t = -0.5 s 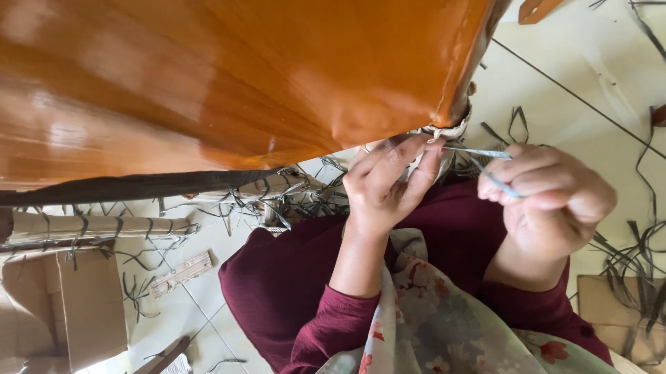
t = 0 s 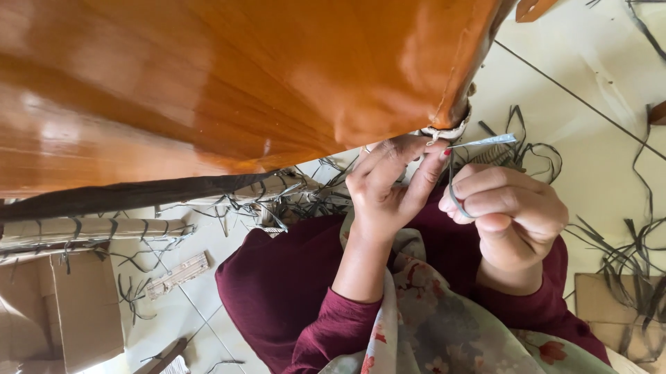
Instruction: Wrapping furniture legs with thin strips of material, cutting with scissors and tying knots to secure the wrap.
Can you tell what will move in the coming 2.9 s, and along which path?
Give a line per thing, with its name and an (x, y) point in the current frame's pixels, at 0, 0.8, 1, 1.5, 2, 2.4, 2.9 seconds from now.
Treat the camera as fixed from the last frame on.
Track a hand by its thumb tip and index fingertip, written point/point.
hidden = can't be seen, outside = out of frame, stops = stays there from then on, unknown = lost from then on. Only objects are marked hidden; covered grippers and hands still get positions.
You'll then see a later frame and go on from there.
thin grey-black tying strip: (454, 156) (454, 155) (454, 155) (450, 155) (441, 156) (445, 146) (430, 159)
glossy orange-brown wooden table: (252, 93) (263, 96) (263, 97) (263, 102) (263, 101) (248, 97) (236, 89)
left hand: (444, 153)/(434, 142) (452, 157)/(449, 145) (448, 157)/(444, 144) (447, 158)/(439, 146) (440, 159)/(433, 148) (434, 162)/(427, 149) (436, 164)/(433, 152)
right hand: (492, 224)/(463, 221) (469, 216)/(446, 217) (463, 219)/(446, 219) (452, 214)/(438, 220) (480, 192)/(470, 196) (449, 149)/(458, 140) (442, 143)/(445, 142)

